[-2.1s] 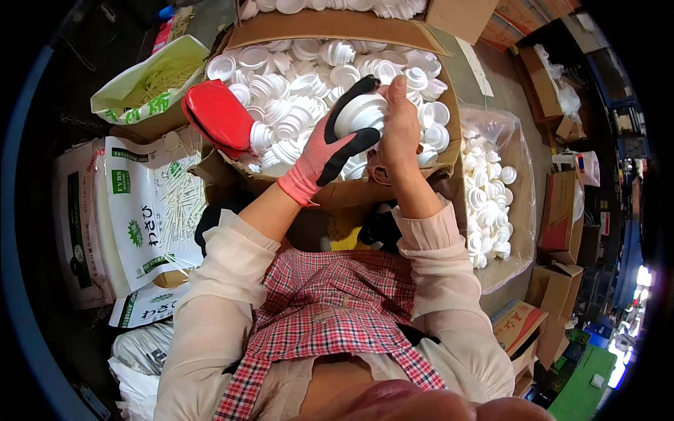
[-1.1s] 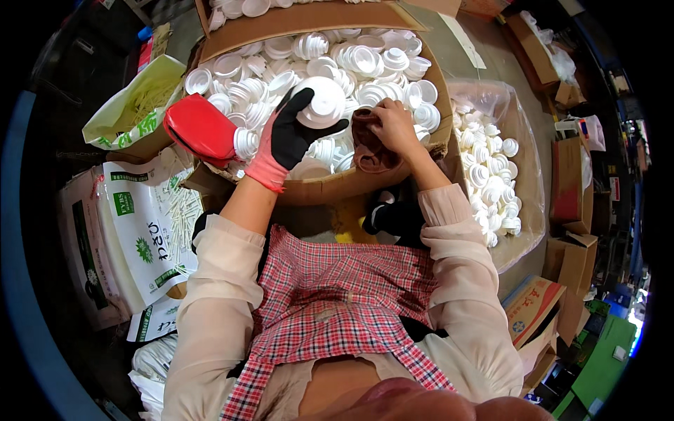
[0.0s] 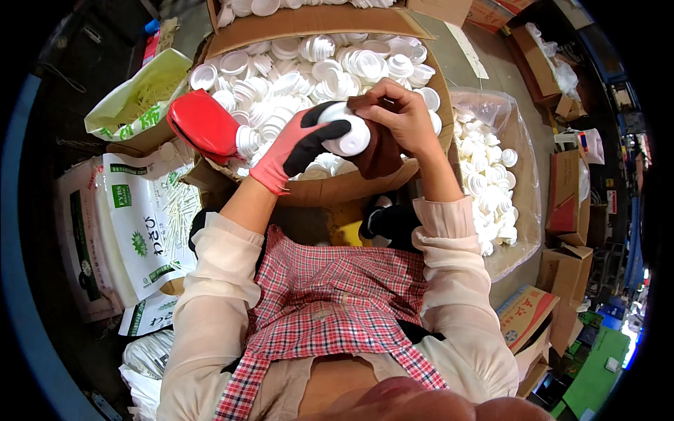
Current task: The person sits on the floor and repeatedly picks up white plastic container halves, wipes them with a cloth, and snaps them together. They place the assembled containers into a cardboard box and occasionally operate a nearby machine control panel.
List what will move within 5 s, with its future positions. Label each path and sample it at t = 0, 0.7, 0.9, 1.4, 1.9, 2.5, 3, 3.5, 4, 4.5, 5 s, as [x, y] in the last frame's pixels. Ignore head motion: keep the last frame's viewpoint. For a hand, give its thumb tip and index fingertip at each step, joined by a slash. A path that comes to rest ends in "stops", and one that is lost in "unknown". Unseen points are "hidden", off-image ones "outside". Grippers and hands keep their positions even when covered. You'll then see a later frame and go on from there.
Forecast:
white ribbed plastic container: [344, 128] [409, 115] [502, 181] hidden hidden hidden hidden hidden hidden hidden hidden
left hand: [341, 121]/[348, 109] [331, 121]/[340, 99] [301, 98]/[317, 85] [296, 94]/[309, 85] [311, 95]/[323, 88] [299, 94]/[310, 85] [299, 93]/[310, 87] [302, 94]/[312, 89] [307, 94]/[317, 90] stops
right hand: [365, 112]/[367, 106] [425, 129]/[430, 108] [503, 183]/[507, 180] [475, 197]/[494, 189] [452, 166]/[463, 154] [463, 228]/[468, 214] [461, 220]/[470, 207] [482, 192]/[488, 177] [441, 161]/[460, 144] [422, 113]/[439, 102] [480, 227]/[488, 217]

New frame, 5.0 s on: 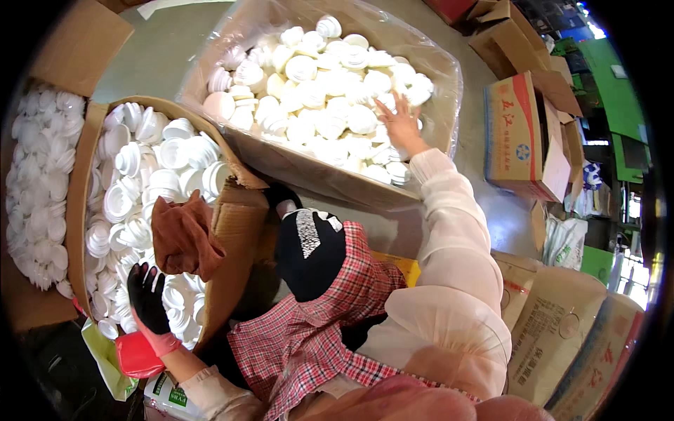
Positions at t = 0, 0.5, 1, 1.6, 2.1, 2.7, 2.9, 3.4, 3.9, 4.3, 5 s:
cream round container base: hidden hidden hidden hidden hidden hidden hidden hidden hidden [245, 352] [204, 363]
cream round container base: hidden hidden hidden hidden hidden hidden hidden hidden hidden [194, 337] [180, 349]
left hand: [134, 285]/[135, 265] [133, 286]/[137, 269] [137, 282]/[143, 271] [141, 282]/[146, 270] [136, 293]/[139, 277] [140, 285]/[145, 270] [137, 286]/[143, 273] [139, 296]/[143, 283] [144, 418]/[133, 405] [208, 364]/[207, 364] [201, 324]/[196, 323]
right hand: [384, 117]/[381, 99] [323, 84]/[328, 54] [267, 57]/[273, 32] [303, 40]/[323, 24] [353, 140]/[341, 110] [328, 161]/[320, 141] [335, 167]/[322, 148] [326, 96]/[338, 68] [298, 99]/[293, 81] [195, 300]/[183, 297] [191, 310]/[191, 305]

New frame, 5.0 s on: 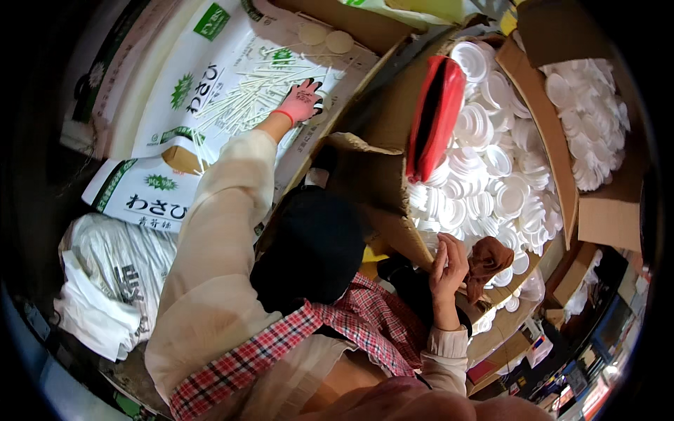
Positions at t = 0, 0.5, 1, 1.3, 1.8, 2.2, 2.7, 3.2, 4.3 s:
brown cloth: [488, 263] [488, 263] [488, 263] [488, 263] [488, 263] [488, 263] [484, 257] [510, 289] [524, 299]
cream round container base: [288, 126] [315, 78] [476, 231] stops
cream round container base: [319, 92] [327, 78] [468, 223] [468, 223] [468, 223] [468, 223] [468, 223] hidden hidden
cream round container base: [312, 34] [312, 34] [317, 38] [315, 44] [306, 50] [296, 56] [521, 139] [514, 260] [493, 273]
cream round container base: [339, 42] [339, 42] [339, 42] [341, 47] [324, 51] [306, 56] [536, 159] hidden hidden
left hand: [314, 112]/[314, 101] [312, 81]/[312, 62] [331, 43]/[320, 32] [347, 58]/[339, 33] [320, 52]/[315, 30] [303, 53]/[297, 45] [524, 167]/[534, 133] [513, 281]/[527, 260] [502, 283]/[521, 274]
right hand: [445, 243]/[443, 237] [439, 244]/[439, 241] [438, 249]/[437, 245] [436, 257]/[436, 253] [434, 259]/[434, 253] [436, 251]/[439, 251] [489, 256]/[503, 247] [522, 282]/[524, 277] [507, 298]/[523, 297]

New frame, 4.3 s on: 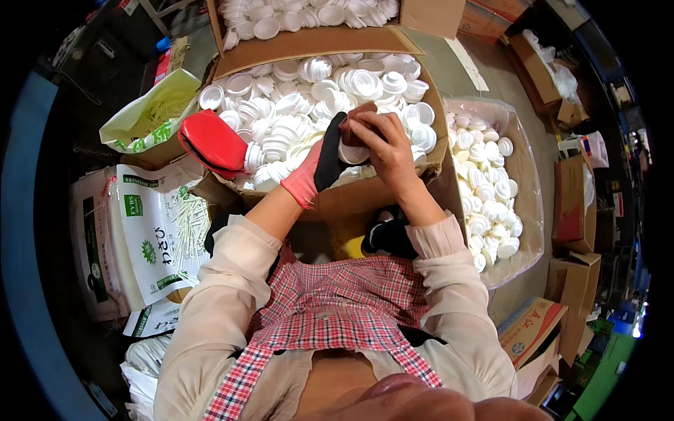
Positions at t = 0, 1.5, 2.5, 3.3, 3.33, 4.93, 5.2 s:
brown cloth: [358, 124] [342, 158] [346, 180] [327, 170] [331, 164] [319, 173] [345, 174]
cream round container base: [353, 148] [314, 144] hidden hidden hidden hidden [286, 172]
cream round container base: hidden hidden [298, 131] [310, 130] [307, 128] [285, 125] [260, 121]
left hand: [367, 142]/[370, 119] [309, 149]/[310, 136] [287, 128]/[293, 114] [301, 122]/[314, 110] [301, 122]/[315, 108] [261, 112]/[279, 103] [239, 105]/[243, 99]
right hand: [369, 143]/[355, 125] [344, 158]/[332, 148] [349, 172]/[344, 167] [346, 150]/[332, 132] [348, 147]/[336, 128] [328, 157]/[326, 155] [351, 159]/[337, 152]

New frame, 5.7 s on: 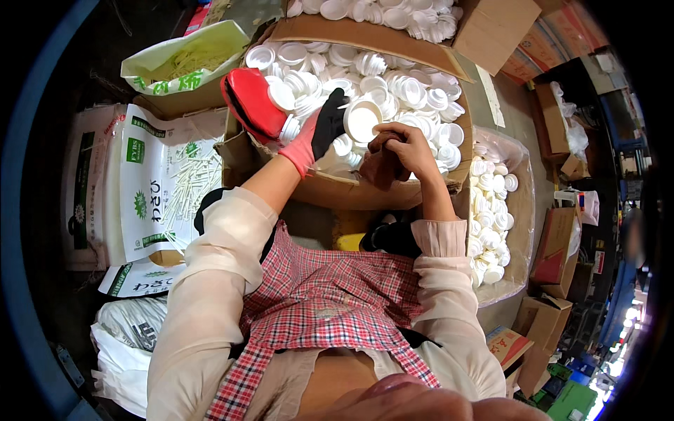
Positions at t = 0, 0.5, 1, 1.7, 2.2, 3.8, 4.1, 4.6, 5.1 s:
brown cloth: [382, 161] [361, 143] [385, 145] [346, 145] [360, 164] stops
cream round container base: [363, 120] [356, 119] [360, 139] [310, 87] [328, 96] [360, 111] [364, 117] [363, 117] [372, 126]
white ribbed container top: hidden hidden hidden hidden [424, 123] [428, 120] [386, 122] [379, 121] [387, 131]
left hand: [345, 104]/[352, 99] [373, 144]/[375, 119] [373, 133]/[380, 118] [313, 77]/[316, 65] [285, 65]/[336, 64] [361, 90]/[386, 88] [389, 138]/[382, 92] [389, 145]/[382, 86] [391, 134]/[395, 98]
right hand: [390, 145]/[375, 132] [365, 150]/[364, 138] [387, 135]/[390, 117] [348, 133]/[351, 114] [418, 139]/[409, 119] [416, 139]/[436, 102] [380, 148]/[400, 105] [377, 148]/[393, 105] [435, 108]/[386, 112]

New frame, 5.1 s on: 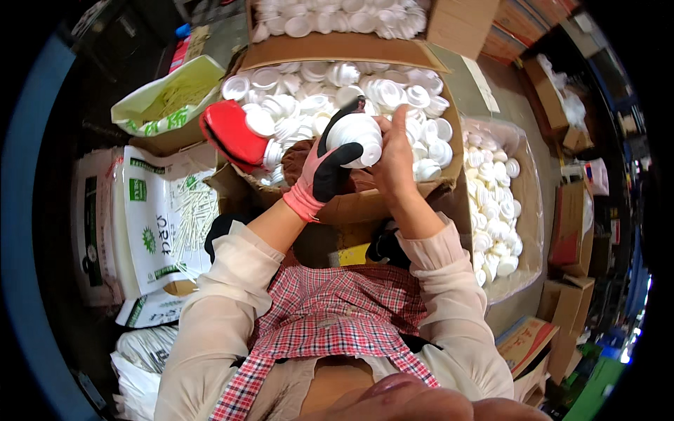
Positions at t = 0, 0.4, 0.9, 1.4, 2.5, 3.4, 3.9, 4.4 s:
cream round container base: [351, 137] [354, 137] [484, 217] hidden hidden hidden hidden hidden
cream round container base: hidden hidden hidden [336, 126] [325, 115] [325, 125] [335, 129] [336, 125]
white ribbed container top: [357, 142] [355, 138] [484, 217] hidden hidden hidden hidden hidden
white ribbed container top: hidden hidden hidden hidden [378, 138] [368, 111] [372, 130] [387, 132]
left hand: [357, 145]/[359, 107] [341, 136]/[358, 122] [346, 136]/[357, 124] [302, 113]/[314, 105] [320, 115]/[324, 108] [309, 109]/[336, 104] [347, 141]/[347, 115] [351, 143]/[351, 111]
right hand: [403, 108]/[356, 122] [364, 143]/[361, 125] [485, 212]/[490, 217] [453, 238]/[462, 236] [391, 137]/[398, 143] [379, 116]/[386, 121] [381, 140]/[377, 110] [379, 161]/[388, 132]

